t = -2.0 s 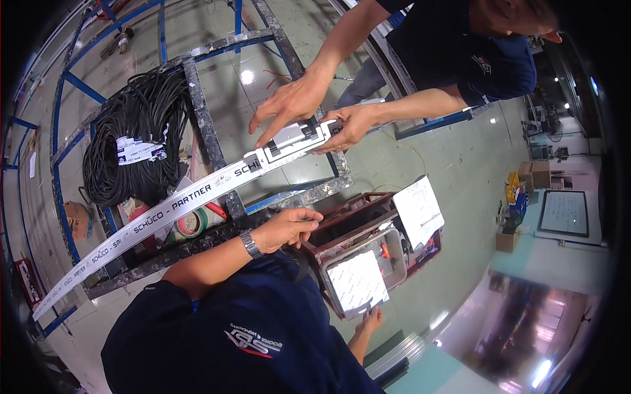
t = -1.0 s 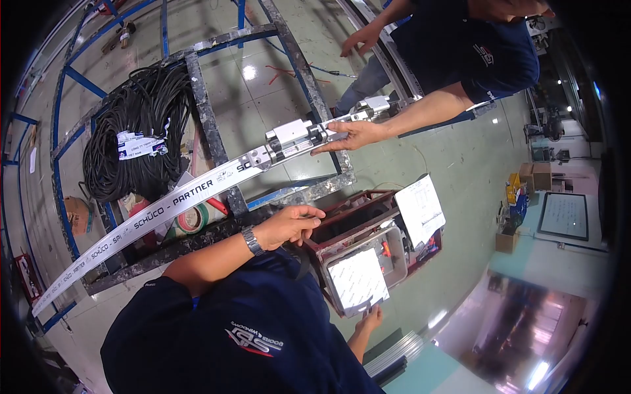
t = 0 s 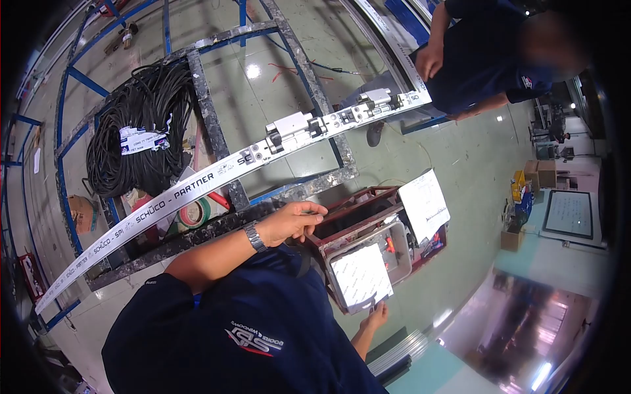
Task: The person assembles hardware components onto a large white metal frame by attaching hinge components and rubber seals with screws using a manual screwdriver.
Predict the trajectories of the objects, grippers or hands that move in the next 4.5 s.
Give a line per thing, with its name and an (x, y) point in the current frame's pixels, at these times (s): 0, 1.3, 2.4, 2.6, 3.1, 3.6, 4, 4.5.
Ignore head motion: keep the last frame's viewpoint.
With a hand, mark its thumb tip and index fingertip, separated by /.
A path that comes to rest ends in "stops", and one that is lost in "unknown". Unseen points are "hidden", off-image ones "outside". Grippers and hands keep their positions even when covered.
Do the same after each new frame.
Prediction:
left hand: (322, 219)/(326, 215) (339, 153)/(325, 125) (389, 302)/(393, 291) (390, 302)/(395, 288) (385, 301)/(392, 290) (386, 303)/(393, 299) (377, 301)/(380, 299) (377, 305)/(380, 303)

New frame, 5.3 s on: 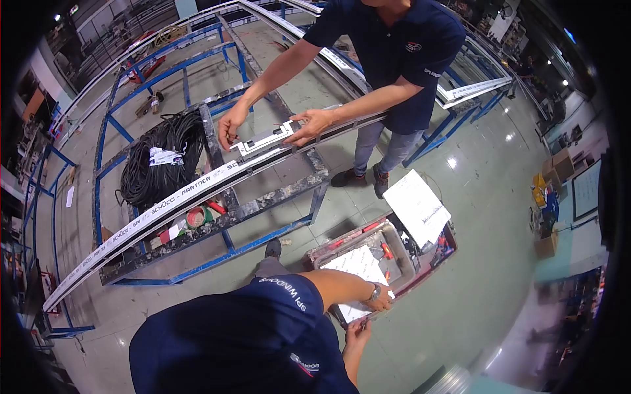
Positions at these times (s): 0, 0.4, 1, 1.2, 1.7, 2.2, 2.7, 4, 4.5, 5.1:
left hand: (372, 306)/(378, 307) (372, 307)/(377, 307) (372, 309)/(376, 307) (375, 311)/(380, 308) (377, 312)/(386, 276) (377, 309)/(388, 277) (377, 309)/(387, 279) (379, 309)/(387, 280) (381, 309)/(391, 282) (383, 306)/(387, 303)

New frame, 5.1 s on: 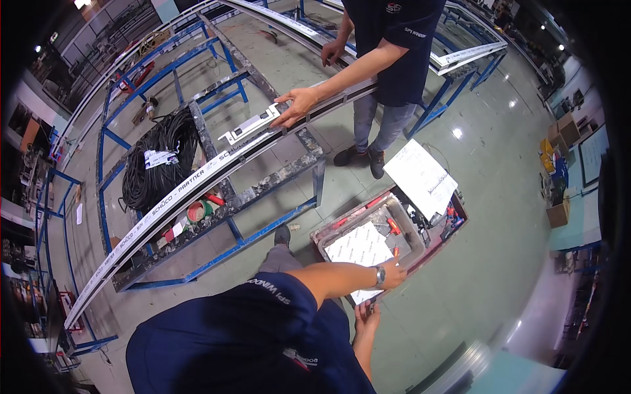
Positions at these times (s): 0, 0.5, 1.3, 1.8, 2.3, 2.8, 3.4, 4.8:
left hand: (393, 284)/(397, 281) (375, 285)/(402, 280) (375, 289)/(389, 284) (390, 288)/(392, 287) (389, 270)/(399, 270) (378, 290)/(391, 273) (396, 280)/(398, 279) (368, 281)/(401, 277)
right hand: (377, 305)/(372, 301) (356, 308)/(358, 306) (368, 308)/(367, 305) (355, 314)/(364, 303) (372, 302)/(369, 301) (395, 293)/(392, 294) (396, 288)/(393, 290) (390, 288)/(387, 292)

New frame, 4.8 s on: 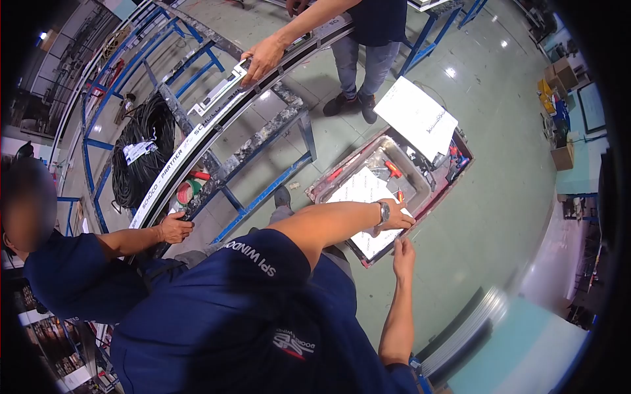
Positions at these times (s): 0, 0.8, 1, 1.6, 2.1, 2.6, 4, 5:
small metal blade: (400, 236) hidden hidden (389, 244) (375, 251) (410, 264) hidden hidden
left hand: (372, 235)/(408, 227) (384, 236)/(396, 240) (388, 238)/(397, 242) (387, 234)/(394, 238) (388, 235)/(393, 239) (386, 242)/(390, 239) (379, 246)/(396, 218) (362, 208)/(365, 180)
right hand: (397, 240)/(395, 245) (393, 245)/(389, 250) (393, 244)/(389, 248) (389, 246)/(387, 252) (374, 252)/(374, 257) (409, 267)/(405, 269) (395, 237)/(399, 230) (394, 230)/(396, 225)

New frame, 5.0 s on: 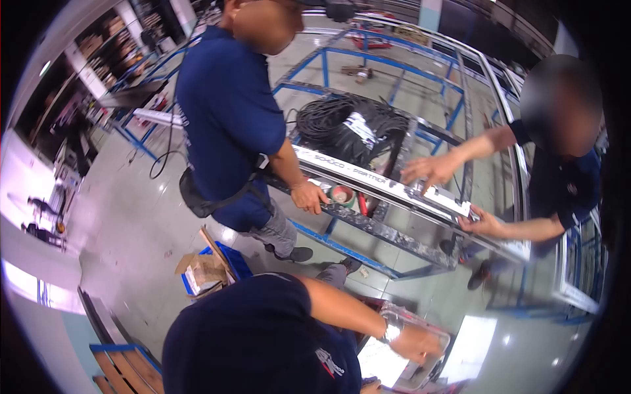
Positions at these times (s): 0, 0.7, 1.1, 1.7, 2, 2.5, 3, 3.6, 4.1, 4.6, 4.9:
white printed cardboard box: (383, 361) (390, 350) (375, 371) (391, 353) (391, 352) (391, 352) (388, 353) (389, 355) (389, 353) (395, 357) (403, 353)
left hand: (418, 364)/(437, 355) (499, 340)/(507, 319) (476, 337)/(504, 321) (365, 382)/(397, 379) (369, 378)/(395, 379) (363, 379)/(394, 376) (377, 366)/(404, 347) (393, 349)/(412, 329) (392, 347)/(414, 330) (402, 353)/(409, 335) (410, 347)/(412, 332)
right hand: (378, 379)/(380, 378) (373, 389)/(386, 392) (370, 382)/(371, 385) (379, 384)/(379, 383) (373, 382)/(376, 379) (372, 382)/(374, 378) (387, 382)/(383, 385) (395, 378)/(395, 383) (397, 372)/(390, 376) (420, 371)/(414, 379) (431, 358)/(428, 368)

